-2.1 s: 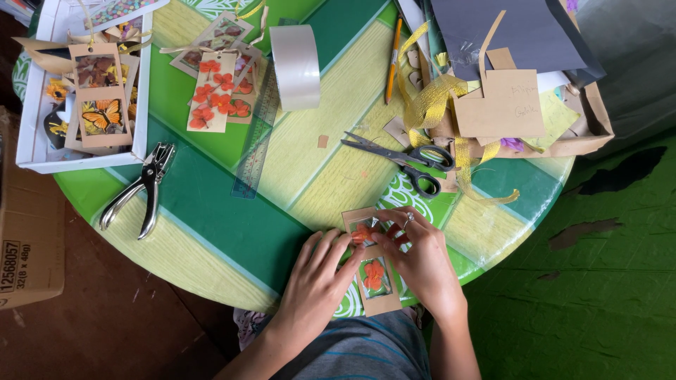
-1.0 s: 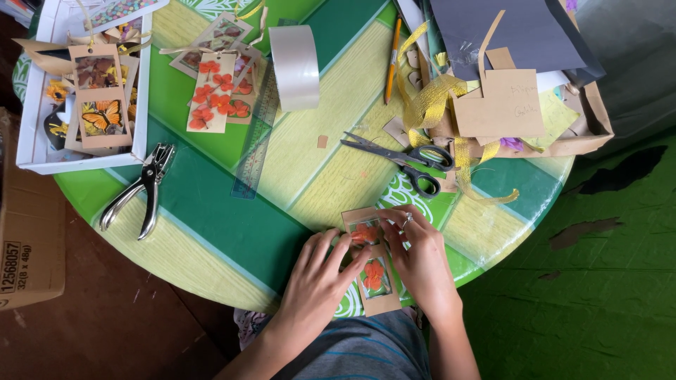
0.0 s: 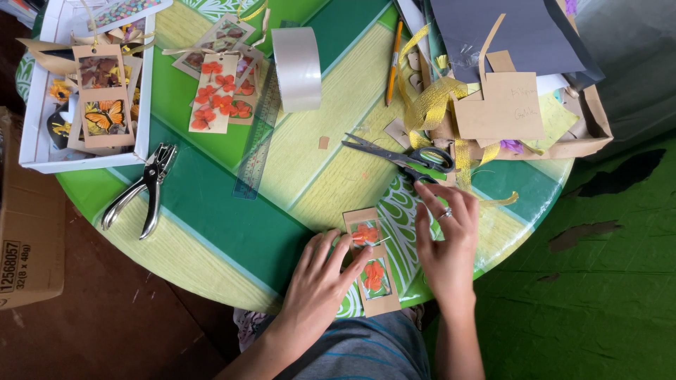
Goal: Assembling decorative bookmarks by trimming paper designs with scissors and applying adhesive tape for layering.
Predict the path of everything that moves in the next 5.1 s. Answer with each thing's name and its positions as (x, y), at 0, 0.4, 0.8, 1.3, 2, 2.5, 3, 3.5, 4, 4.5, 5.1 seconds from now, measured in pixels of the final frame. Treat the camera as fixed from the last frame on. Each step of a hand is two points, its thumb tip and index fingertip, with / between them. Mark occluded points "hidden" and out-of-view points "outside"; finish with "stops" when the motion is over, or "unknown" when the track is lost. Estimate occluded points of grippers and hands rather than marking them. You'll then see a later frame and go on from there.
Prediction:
left hand: (332, 273)/(368, 246) (355, 267)/(353, 258) (353, 268)/(360, 244) (358, 265)/(355, 243) (360, 256)/(349, 216) (360, 258)/(350, 212) (360, 258)/(351, 210) (360, 258)/(351, 210) (359, 256)/(346, 222) (341, 269)/(363, 250) (349, 271)/(363, 246)
right hand: (415, 207)/(412, 185) (359, 232)/(347, 217) (355, 222)/(362, 217) (355, 225)/(363, 220) (353, 224)/(355, 216) (355, 226)/(359, 219) (391, 221)/(355, 219) (382, 224)/(354, 217) (356, 222)/(362, 217) stops

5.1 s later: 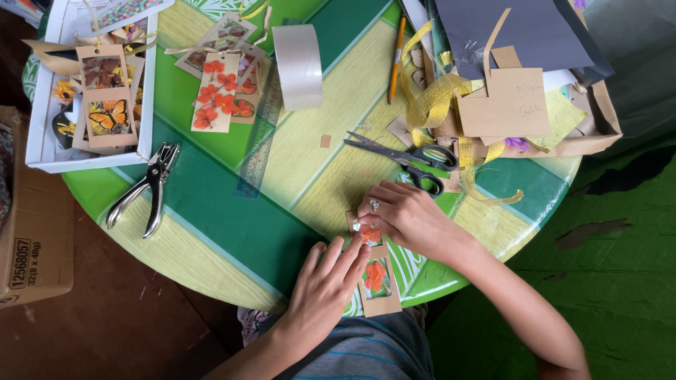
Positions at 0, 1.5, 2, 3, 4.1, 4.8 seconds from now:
right hand: (360, 219)/(365, 217) (358, 219)/(367, 215) (363, 215)/(357, 201) (395, 245)/(409, 255) (384, 231)/(378, 230) (387, 230)/(383, 234)

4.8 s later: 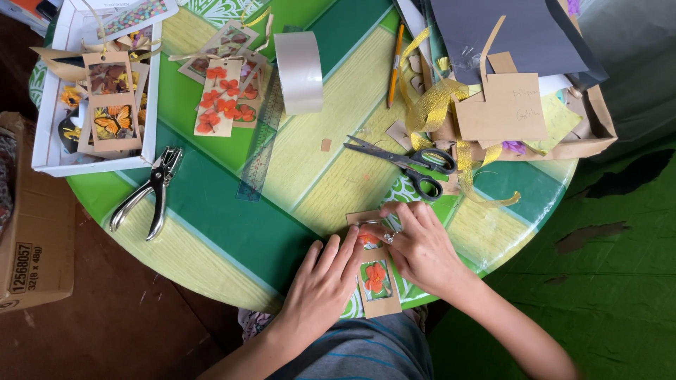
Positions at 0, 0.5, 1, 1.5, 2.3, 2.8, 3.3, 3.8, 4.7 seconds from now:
kraft bookmark with two orange flower windows: (373, 264) (373, 264) (372, 265) (373, 263) (373, 264) (372, 266) (382, 275) (394, 265) (399, 269)
left hand: (355, 268)/(360, 240) (354, 269)/(360, 241) (356, 271)/(360, 242) (369, 297)/(363, 274) (365, 308)/(364, 281) (364, 310)/(362, 286) (376, 265)/(385, 242) (395, 250)/(406, 233) (400, 256)/(406, 244)
right hand: (385, 232)/(382, 236) (400, 231)/(372, 216) (432, 234)/(401, 224) (388, 218)/(378, 200) (372, 207)/(378, 211) (376, 216)/(366, 204) (408, 225)/(403, 200) (463, 254)/(448, 220) (412, 255)/(426, 258)

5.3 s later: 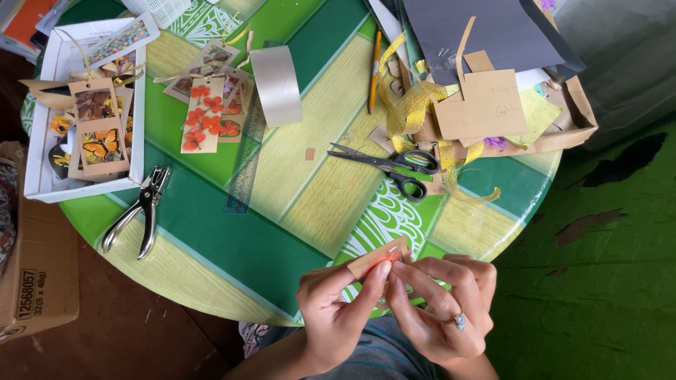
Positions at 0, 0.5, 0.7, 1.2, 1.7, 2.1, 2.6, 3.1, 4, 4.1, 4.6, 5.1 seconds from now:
kraft bookmark with two orange flower windows: (382, 272) (355, 251) (355, 254) (375, 252) (372, 254) (371, 249) (371, 244) (358, 246) (310, 234) (291, 234) (357, 247) (401, 249)
black-handled scissors: (387, 165) (387, 165) (387, 165) (387, 165) (387, 165) (387, 165) (387, 165) (387, 165) (382, 165) (381, 165) (512, 198) (563, 294)
left hand: (383, 266)/(395, 248) (350, 248)/(354, 232) (352, 247)/(355, 232) (376, 251)/(377, 231) (379, 255)/(381, 234) (377, 257)/(367, 238) (366, 241)/(372, 228) (352, 233)/(360, 226) (301, 227)/(299, 209) (279, 224)/(277, 208) (349, 247)/(351, 238) (385, 249)/(385, 244)
right hand: (390, 270)/(400, 268) (469, 218)/(458, 211) (425, 194)/(419, 174) (395, 242)/(422, 225) (387, 258)/(431, 266) (401, 277)/(410, 270) (410, 281)/(424, 269) (380, 306)/(388, 282) (404, 187)/(402, 161) (405, 182)/(403, 164) (480, 236)/(481, 230) (527, 312)/(543, 269)

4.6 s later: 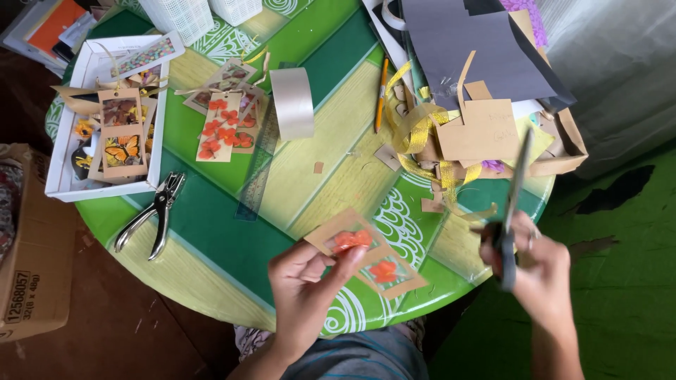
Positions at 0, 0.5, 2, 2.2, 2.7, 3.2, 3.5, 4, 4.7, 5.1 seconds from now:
kraft bookmark with two orange flower windows: (367, 254) (408, 257) (405, 265) (406, 264) (409, 263) (410, 263) (411, 267) (413, 268) (416, 268) (418, 268)
black-handled scissors: (510, 216) (558, 308) (488, 281) (486, 278) (483, 274) (491, 273) (485, 274) (479, 275) stops
left hand: (359, 254)/(361, 247) (394, 257)/(393, 252) (396, 262)/(400, 262) (396, 261)/(394, 259) (400, 256)/(398, 246) (403, 256)/(399, 245) (405, 260)/(401, 246) (404, 259)/(403, 250) (407, 258)/(408, 251) (411, 258)/(413, 251)
right hand: (480, 252)/(481, 246) (524, 327)/(539, 285) (522, 303)/(538, 287) (518, 298)/(526, 282) (509, 295)/(522, 278) (514, 291)/(532, 276) (511, 295)/(524, 277) (509, 299)/(520, 276) (505, 304)/(512, 275) (508, 305)/(513, 276)

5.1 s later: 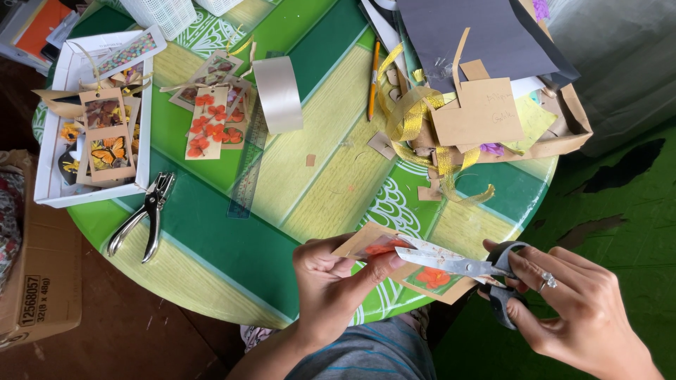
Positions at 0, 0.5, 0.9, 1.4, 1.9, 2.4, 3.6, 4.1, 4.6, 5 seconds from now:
kraft bookmark with two orange flower windows: (408, 264) (409, 264) (411, 265) (412, 263) (413, 264) (420, 266) (422, 267) stops
black-handled scissors: (473, 267) (475, 266) (477, 266) (477, 264) (480, 264) (479, 265) (482, 265) (482, 264) (482, 266) (488, 261)
left hand: (400, 254)/(402, 246) (403, 254)/(403, 247) (400, 259)/(399, 245) (403, 257)/(399, 249) (407, 258)/(403, 249) (410, 261)/(412, 252) (419, 263)/(415, 259) (423, 261)/(419, 257) (414, 266)/(411, 259) (420, 263)/(419, 253)
right hand: (506, 294)/(512, 265) (509, 297)/(516, 265) (508, 296)/(518, 263) (509, 294)/(519, 260) (513, 292)/(523, 264) (511, 295)/(521, 263) (517, 294)/(527, 265) (517, 293)/(526, 264) (515, 296)/(528, 268) (519, 280)/(533, 262)

